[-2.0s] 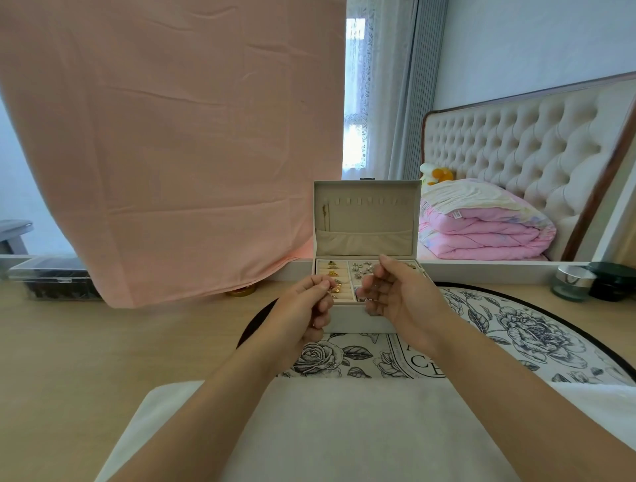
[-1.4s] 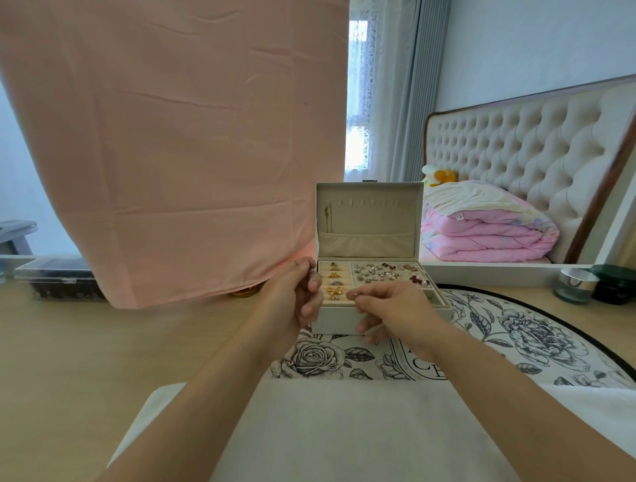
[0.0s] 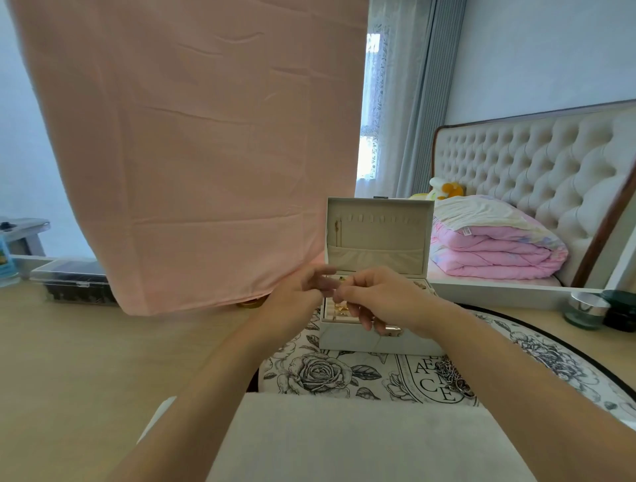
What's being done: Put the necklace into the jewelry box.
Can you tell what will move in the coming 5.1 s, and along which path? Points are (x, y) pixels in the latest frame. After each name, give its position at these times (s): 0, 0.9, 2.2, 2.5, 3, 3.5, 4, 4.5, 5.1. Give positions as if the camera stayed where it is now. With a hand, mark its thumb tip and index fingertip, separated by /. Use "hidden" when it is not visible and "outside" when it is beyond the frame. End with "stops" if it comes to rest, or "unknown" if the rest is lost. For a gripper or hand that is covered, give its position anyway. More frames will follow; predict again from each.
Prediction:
thin silver chain necklace: (336, 292) (349, 221) (349, 225) (348, 231) stops
left hand: (316, 302)/(338, 274) (322, 206)/(323, 213) (347, 230)/(354, 235) (346, 238)/(350, 235) (343, 255)/(346, 244) (341, 254)/(343, 248) (343, 252)/(346, 241) (328, 295)/(333, 292) (324, 375)/(326, 370)
right hand: (338, 293)/(340, 308) (370, 203)/(368, 210) (338, 251)/(330, 245) (346, 253)/(343, 259) (354, 231)/(352, 236) (353, 213)/(348, 220) (352, 255)/(345, 248) (334, 309)/(326, 303) (332, 375)/(331, 374)

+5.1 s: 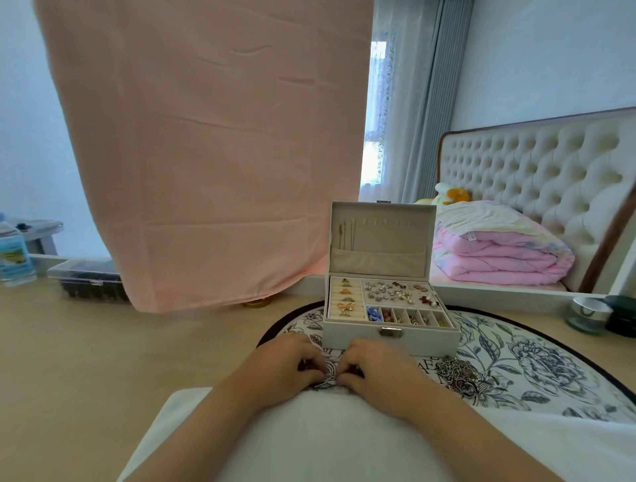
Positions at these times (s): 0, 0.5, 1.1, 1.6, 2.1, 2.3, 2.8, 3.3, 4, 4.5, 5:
fine necklace with small pendant: hidden (336, 363) (354, 329) (347, 319) (352, 304) (355, 295) (361, 238) (357, 226) (361, 229) stops
left hand: (327, 372)/(329, 368) (325, 341)/(329, 359) (334, 337)/(349, 336) (334, 305)/(332, 316) (327, 263)/(329, 272) (332, 239)/(331, 245) (346, 214)/(344, 228) (342, 224)/(340, 242) (346, 233)/(357, 228) (351, 250)/(356, 244) (348, 254)/(352, 249)
right hand: (334, 373)/(333, 371) (345, 341)/(345, 366) (365, 302)/(360, 316) (358, 315)/(369, 329) (381, 284)/(370, 294) (387, 253)/(379, 261) (375, 211)/(380, 215) (374, 220)/(375, 227) (359, 243)/(356, 255) (370, 247)/(374, 256) (367, 204)/(363, 210)

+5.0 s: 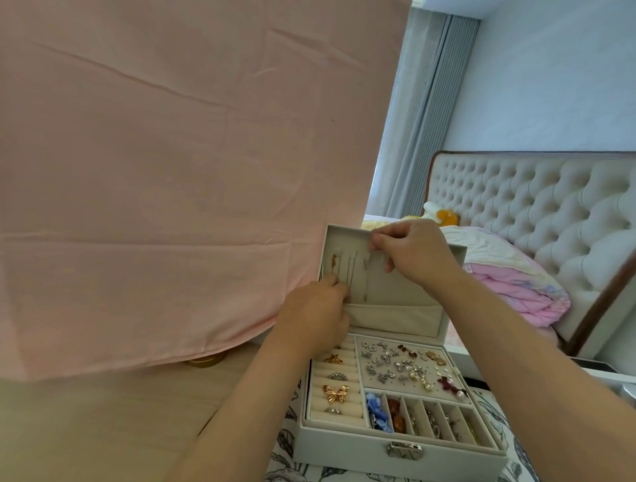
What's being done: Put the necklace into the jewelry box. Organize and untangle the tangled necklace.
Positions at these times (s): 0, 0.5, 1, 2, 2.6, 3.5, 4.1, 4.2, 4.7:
left hand: (344, 303)/(349, 293) (349, 301)/(351, 292) (370, 308)/(365, 290) outside outside outside outside outside outside
right hand: (377, 236)/(371, 243) (359, 291)/(353, 284) (401, 322)/(390, 315) outside outside outside outside outside outside

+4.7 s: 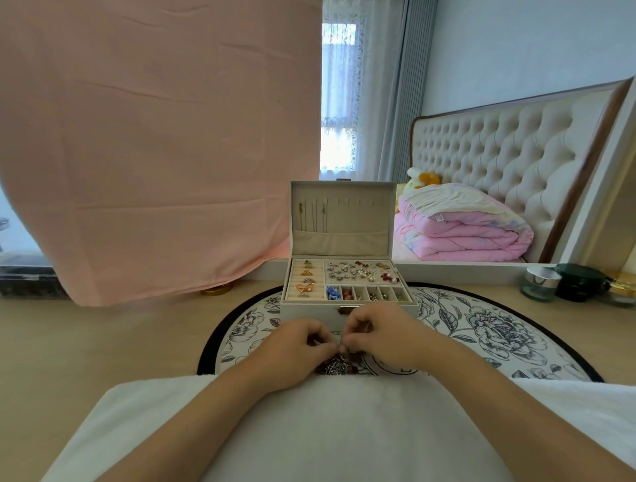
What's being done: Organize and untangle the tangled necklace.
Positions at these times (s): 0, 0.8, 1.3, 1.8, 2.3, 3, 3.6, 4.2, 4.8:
tangled chunky silver necklace with heart pendant: (340, 362) (334, 332) (330, 356) (330, 356) (335, 355) (335, 330) (340, 323) (353, 402) (348, 414)
left hand: (339, 344)/(337, 349) (325, 301)/(337, 296) (294, 328)/(320, 320) (322, 332)/(333, 327) (339, 353)/(339, 349) (324, 328)/(328, 331) (328, 312)/(362, 307) (338, 377)/(358, 347) (335, 404)/(340, 400)
right hand: (343, 340)/(347, 342) (347, 317)/(335, 299) (348, 330)/(347, 314) (355, 332)/(356, 338) (341, 352)/(352, 358) (367, 291)/(366, 301) (356, 283)/(360, 314) (375, 345)/(389, 365) (360, 358)/(380, 379)

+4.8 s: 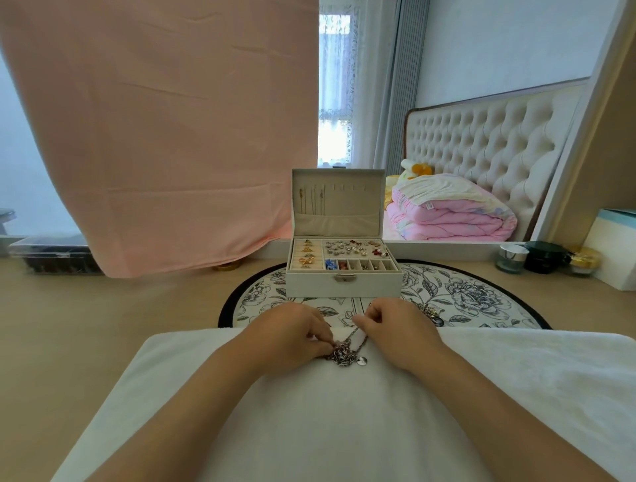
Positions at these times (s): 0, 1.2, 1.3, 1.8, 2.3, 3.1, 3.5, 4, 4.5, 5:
tangled chunky silver necklace with heart pendant: (344, 353) (318, 349) (320, 350) (313, 344) (313, 340) (337, 358) (337, 361) (335, 344) (322, 339) (326, 342)
left hand: (334, 344)/(337, 343) (309, 325)/(311, 322) (318, 342)/(314, 337) (312, 327)/(313, 332) (322, 315)/(323, 320) (331, 335)/(339, 334) (347, 356)/(338, 344) (329, 316)/(333, 325) (291, 322)/(294, 328) (311, 319)/(323, 315)
right hand: (353, 311)/(370, 327) (328, 342)/(316, 333) (328, 346)/(322, 343) (313, 340)/(319, 339) (345, 293)/(339, 301) (361, 316)/(370, 327) (361, 335)/(350, 335) (350, 328)/(351, 334) (380, 284)/(368, 302) (375, 272)/(372, 290)

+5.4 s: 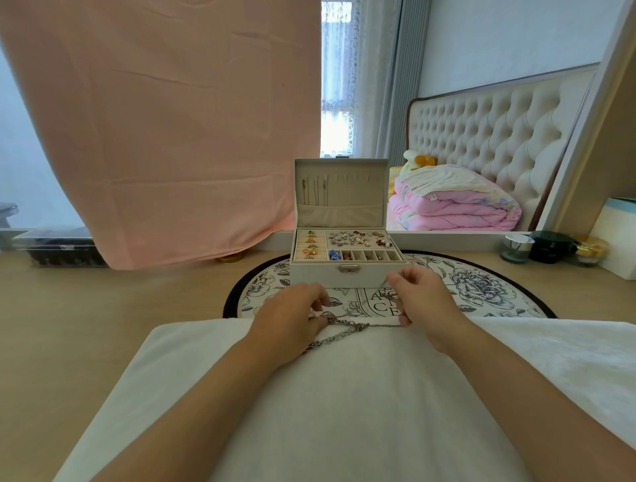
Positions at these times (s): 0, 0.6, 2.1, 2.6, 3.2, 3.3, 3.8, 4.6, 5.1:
tangled chunky silver necklace with heart pendant: (343, 329) (345, 319) (362, 333) (347, 329) (342, 338) (342, 339) (335, 334) (340, 342) (348, 338)
left hand: (330, 313)/(331, 300) (329, 305)/(334, 319) (367, 322)/(361, 317) (347, 310)/(347, 322) (352, 298)/(369, 299) (350, 294)/(365, 304) (342, 291)/(345, 304) (336, 298)/(340, 293) (341, 335)/(344, 335)
right hand: (389, 273)/(389, 284) (364, 322)/(364, 322) (366, 326)/(369, 335) (374, 322)/(378, 333) (364, 330)/(354, 324) (355, 321)/(349, 318) (356, 294)/(351, 299) (381, 282)/(379, 290) (365, 316)/(342, 300)

